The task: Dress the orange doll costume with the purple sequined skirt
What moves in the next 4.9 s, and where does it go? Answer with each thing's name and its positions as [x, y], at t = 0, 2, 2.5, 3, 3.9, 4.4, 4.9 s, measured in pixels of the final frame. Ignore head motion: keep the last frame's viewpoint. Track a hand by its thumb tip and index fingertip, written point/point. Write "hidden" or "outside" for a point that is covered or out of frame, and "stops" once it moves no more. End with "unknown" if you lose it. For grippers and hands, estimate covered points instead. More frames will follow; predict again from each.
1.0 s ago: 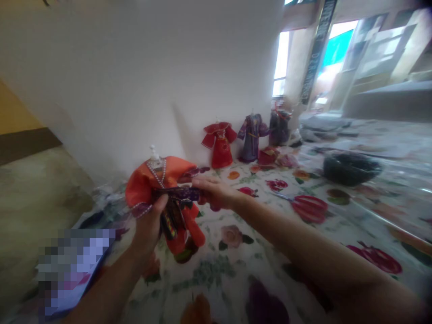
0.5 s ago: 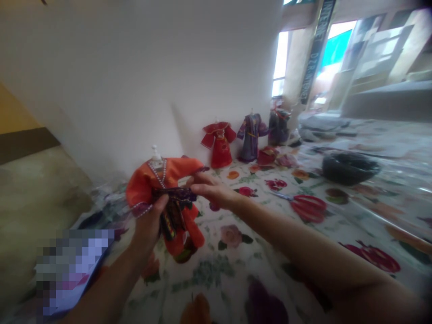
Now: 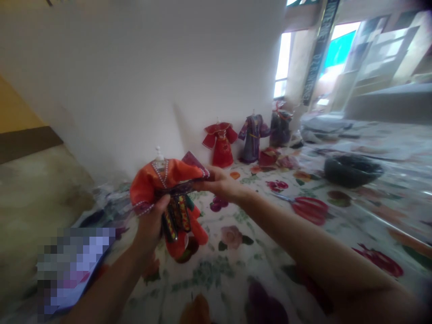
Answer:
orange doll costume on mannequin: [172, 200] hidden [185, 273] [184, 277] [176, 276] [182, 285] [180, 284]
purple sequined doll skirt: [177, 207] hidden [158, 232] [159, 235] [154, 242] [160, 244] [165, 234]

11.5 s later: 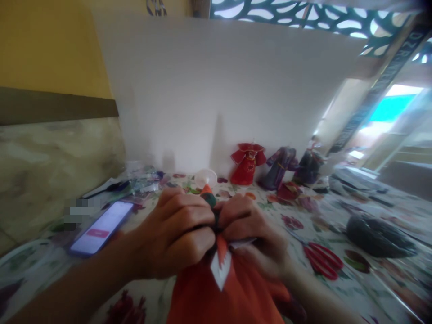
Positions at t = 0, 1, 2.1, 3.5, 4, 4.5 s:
orange doll costume on mannequin: [223, 270] [222, 270] [216, 263] [215, 265] [218, 263] [225, 262]
purple sequined doll skirt: [215, 214] [215, 219] [221, 215] [222, 217] [221, 214] [222, 209]
left hand: [205, 233]/[211, 239] [209, 228]/[213, 230] [210, 225]/[214, 227] [219, 221]/[221, 224] [221, 226]/[225, 217] unknown
right hand: [238, 246]/[224, 243] [232, 255]/[234, 237] [227, 244]/[238, 233] [235, 268]/[242, 243] [234, 249]/[242, 252] [243, 254]/[248, 254]

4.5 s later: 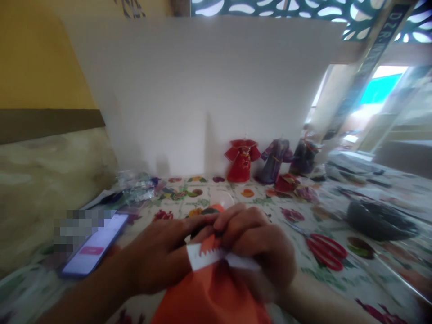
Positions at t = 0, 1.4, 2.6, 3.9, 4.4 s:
orange doll costume on mannequin: [209, 279] [219, 276] [230, 271] [228, 266] [231, 265]
purple sequined doll skirt: [206, 218] [208, 236] [215, 239] [212, 227] [213, 225]
right hand: [231, 267]/[233, 268] [211, 235]/[198, 212] [216, 228]/[205, 204] [231, 216]/[235, 215] [229, 216]/[232, 213]

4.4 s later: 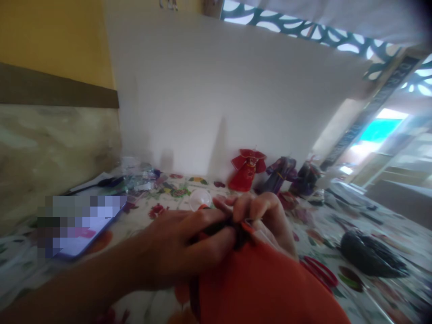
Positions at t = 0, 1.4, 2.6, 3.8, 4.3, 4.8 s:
orange doll costume on mannequin: [251, 274] [248, 273] [245, 273] [241, 247] [213, 214] [206, 214]
purple sequined doll skirt: [232, 229] [228, 229] [220, 228] hidden [206, 230] [201, 219]
right hand: [254, 224]/[259, 221] [241, 216]/[247, 215] [232, 220]/[224, 200] [250, 196]/[232, 190] [228, 213]/[219, 196] [221, 202]/[216, 194]

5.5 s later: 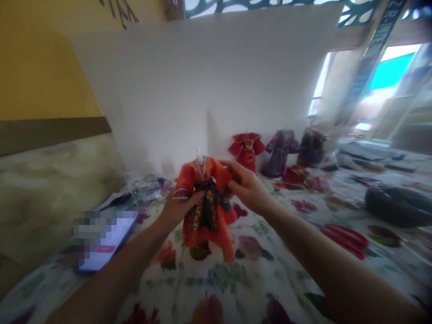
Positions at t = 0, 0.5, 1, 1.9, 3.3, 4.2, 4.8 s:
orange doll costume on mannequin: [205, 200] [208, 202] [214, 203] [217, 204] [231, 211] [231, 211] [227, 211]
purple sequined doll skirt: [205, 207] [208, 206] [214, 208] [214, 211] [223, 218] [224, 220] [220, 216]
left hand: [203, 192]/[201, 186] [203, 191]/[201, 182] [192, 181]/[193, 182] [206, 179]/[201, 165] [222, 171]/[222, 163] [232, 182]/[224, 163] [226, 179]/[218, 166]
right hand: [225, 184]/[216, 163] [222, 172]/[222, 155] [222, 163]/[215, 165] [222, 158]/[226, 166] [234, 160]/[232, 163] [246, 176]/[231, 165] [249, 164]/[243, 160]

